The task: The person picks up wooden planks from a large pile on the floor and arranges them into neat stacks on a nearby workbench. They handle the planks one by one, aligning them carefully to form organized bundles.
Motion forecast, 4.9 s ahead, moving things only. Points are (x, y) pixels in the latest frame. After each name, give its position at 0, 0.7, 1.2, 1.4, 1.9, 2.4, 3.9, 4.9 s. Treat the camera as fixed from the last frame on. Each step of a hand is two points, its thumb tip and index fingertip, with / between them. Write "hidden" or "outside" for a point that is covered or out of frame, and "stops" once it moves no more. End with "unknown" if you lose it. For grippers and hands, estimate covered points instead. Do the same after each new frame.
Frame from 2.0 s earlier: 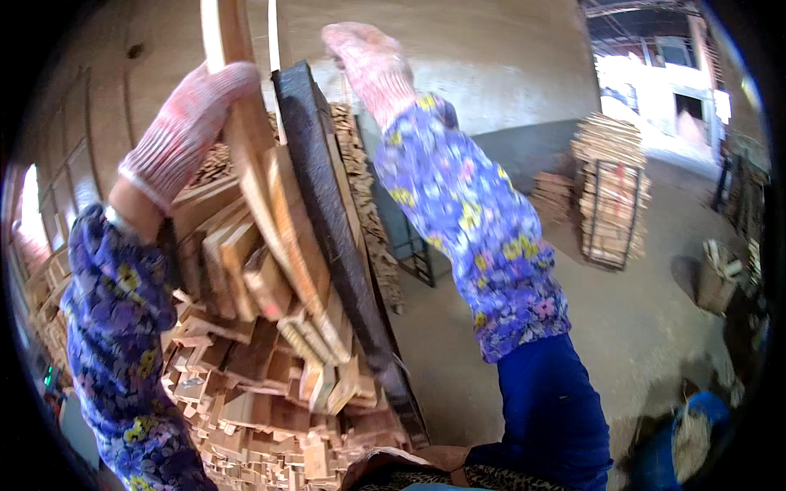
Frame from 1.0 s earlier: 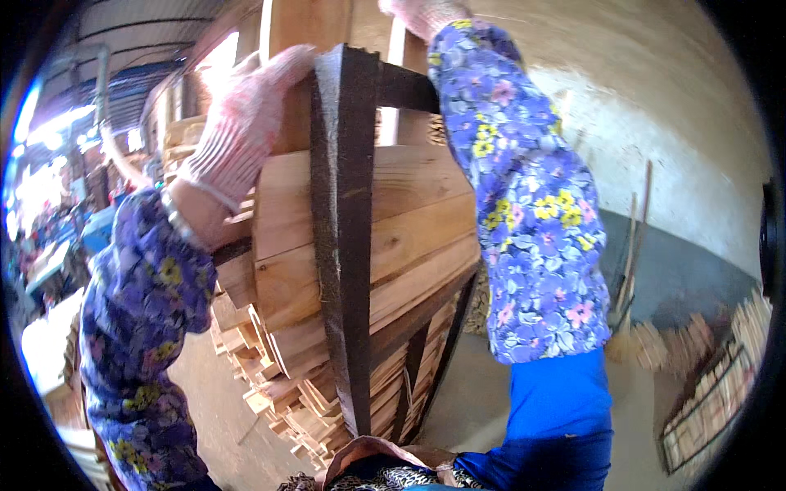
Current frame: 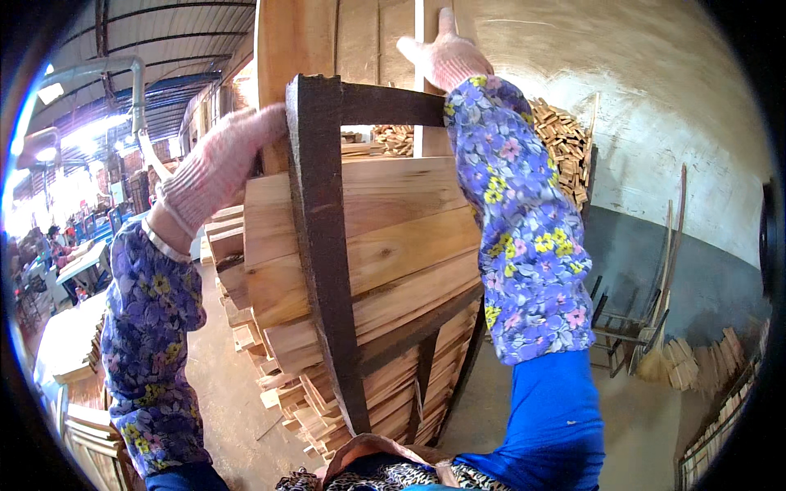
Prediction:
wide wooden plank: (290, 59) (293, 28) (244, 52) (235, 68) (225, 72) (256, 65) (272, 62) (114, 103)
left hand: (283, 113)/(297, 128) (272, 140)/(281, 153) (213, 177)/(224, 175) (209, 175)/(219, 176) (216, 168)/(235, 170) (228, 182)/(238, 172) (233, 166)/(247, 161) (127, 323)/(144, 300)
right hand: (408, 41)/(454, 15) (417, 40)/(464, 22) (420, 87)/(456, 51) (429, 95)/(459, 58) (447, 94)/(484, 79) (431, 70)/(461, 58) (413, 54)/(410, 64) (211, 445)/(206, 423)

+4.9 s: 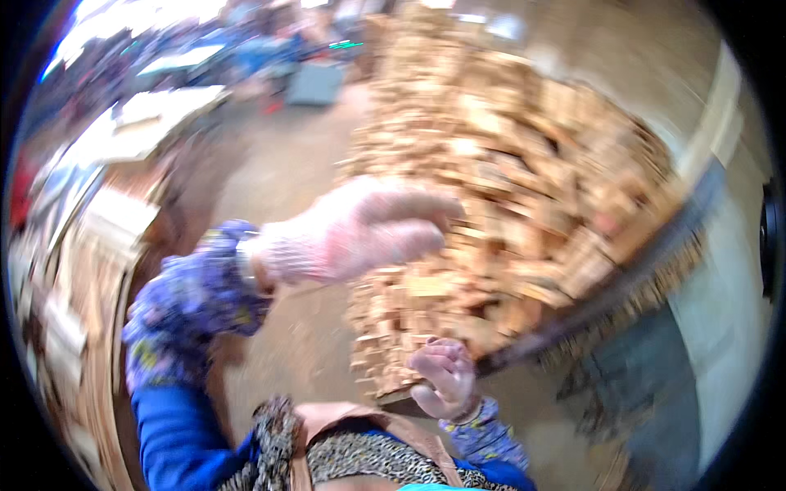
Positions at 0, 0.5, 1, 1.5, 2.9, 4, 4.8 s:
pair of long wooden planks: hidden (100, 324) (100, 324) (101, 319) outside outside outside
left hand: (425, 237)/(449, 209) (186, 339)/(188, 340) (129, 353)/(116, 359) (111, 347)/(97, 345) outside (126, 476)/(142, 488) outside
right hand: (419, 381)/(420, 355) (276, 334)/(275, 327) (153, 261)/(150, 255) (121, 240)/(122, 230) (125, 433)/(129, 432) (134, 434)/(129, 435) outside

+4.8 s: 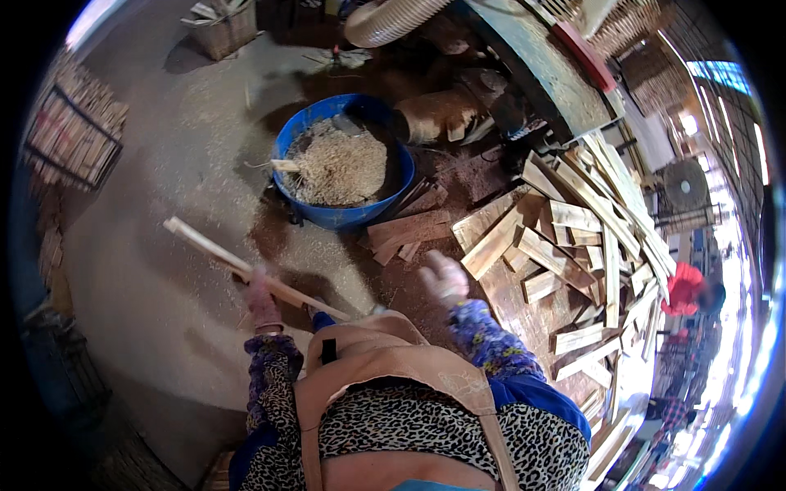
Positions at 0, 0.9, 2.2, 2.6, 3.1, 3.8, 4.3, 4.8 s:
pair of long wooden planks: (255, 277) (256, 204) (127, 199) (66, 276) (54, 326) (65, 400) (67, 406) (68, 399)
left hand: (257, 266)/(247, 266) (243, 190)/(239, 201) (168, 197)/(146, 203) (93, 259)/(86, 274) (65, 301)/(67, 316) (67, 387)/(69, 388) (73, 412)/(72, 410) (75, 413)/(77, 416)
right hand: (423, 274)/(432, 256) (484, 263)/(504, 253) (218, 234)/(206, 205) (122, 280)/(111, 266) (73, 290)/(67, 292) (53, 309)/(56, 306) (37, 332)/(33, 320) (39, 315)/(39, 310)

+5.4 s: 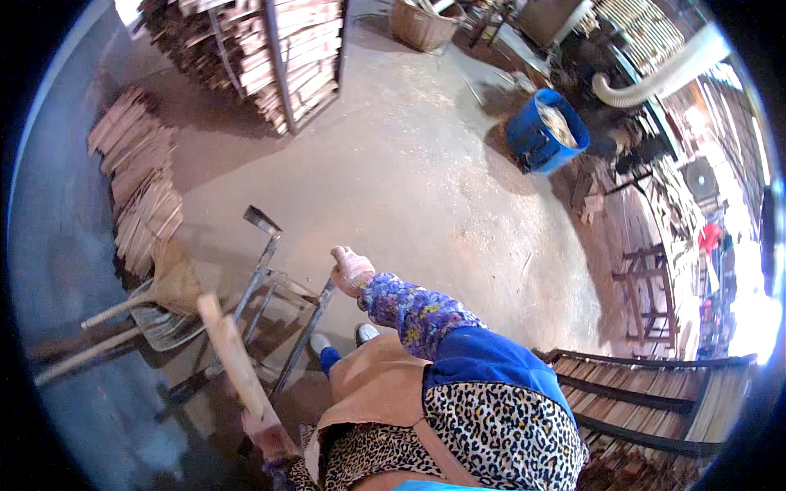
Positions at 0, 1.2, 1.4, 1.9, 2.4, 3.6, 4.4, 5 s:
pair of long wooden planks: (243, 374) (237, 380) (237, 386) (227, 376) (321, 281) (464, 255) (554, 225) (579, 193)
dark metal rack frame: (264, 319) (311, 282) (310, 285) (326, 276) (455, 221) (512, 211) (568, 195) (573, 200)
left hand: (263, 402)/(258, 403) (247, 385)/(244, 387) (239, 379)/(239, 380) (308, 309)/(300, 314) (371, 275)/(363, 281) (529, 235)/(514, 244) (594, 210)/(585, 213) (603, 191)/(598, 191)
right hand: (337, 267)/(336, 252) (404, 243)/(409, 216) (410, 243)/(409, 226) (431, 199)/(426, 222) (556, 181)/(547, 194) (592, 174)/(586, 182) (630, 170)/(625, 177) (637, 187)/(633, 194)

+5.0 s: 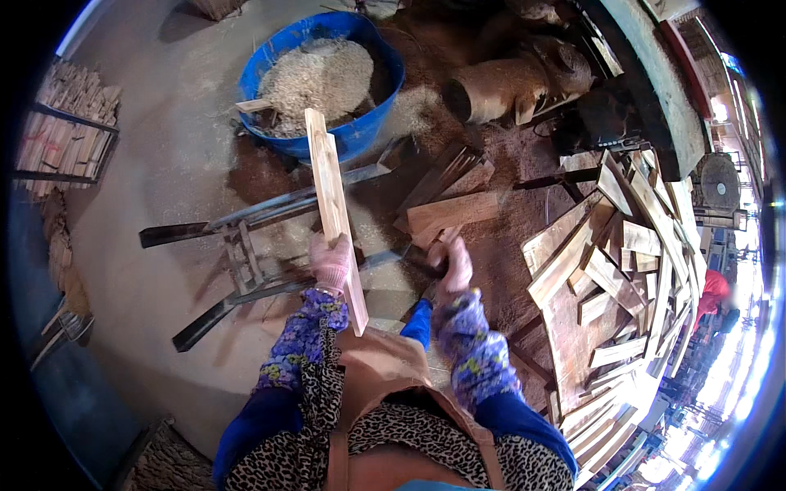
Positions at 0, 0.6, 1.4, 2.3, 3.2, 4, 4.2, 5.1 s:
pair of long wooden planks: (334, 221) (390, 217) (394, 233) stops
bundle of dusty wooden planks: (448, 203) (448, 203) (448, 203) (448, 200) (449, 202) (456, 200) (456, 203) (466, 227)
left hand: (343, 236)/(335, 235) (383, 239)/(368, 235) (447, 215)/(431, 199) (448, 234)/(437, 227) (447, 258)/(444, 247) (430, 220)/(414, 211) (434, 228)/(427, 222) (445, 248)/(444, 249)
right hand: (459, 242)/(437, 257) (448, 301)/(446, 285) (453, 250)/(446, 251) (447, 231)/(434, 228) (468, 242)/(457, 240) (460, 229)/(451, 227) (465, 232)/(457, 229) (483, 251)/(482, 246)

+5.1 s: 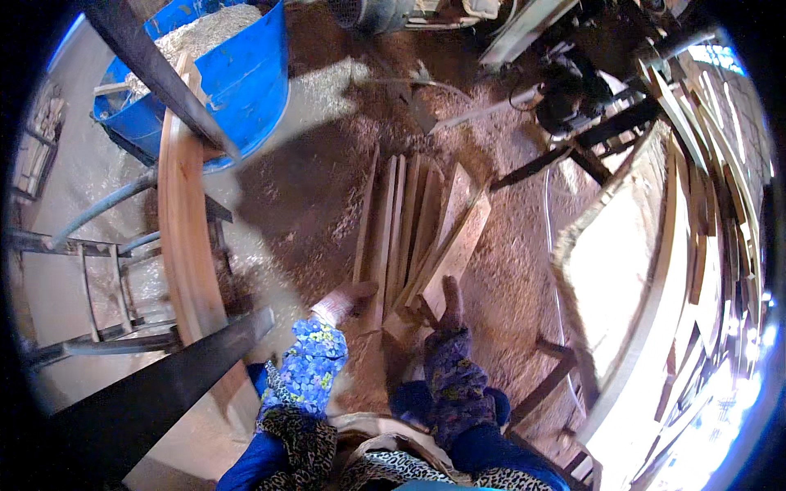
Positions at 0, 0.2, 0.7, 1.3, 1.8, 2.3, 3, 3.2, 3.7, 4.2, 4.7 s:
bundle of dusty wooden planks: (411, 245) (408, 291) outside hidden hidden (130, 238) (59, 225) (73, 250) (79, 260) (89, 257) (95, 263)
left hand: (376, 286)/(378, 289) (369, 333)/(371, 334) outside outside unknown
right hand: (450, 287)/(449, 278) (455, 321)/(440, 314) outside/(419, 484) outside unknown

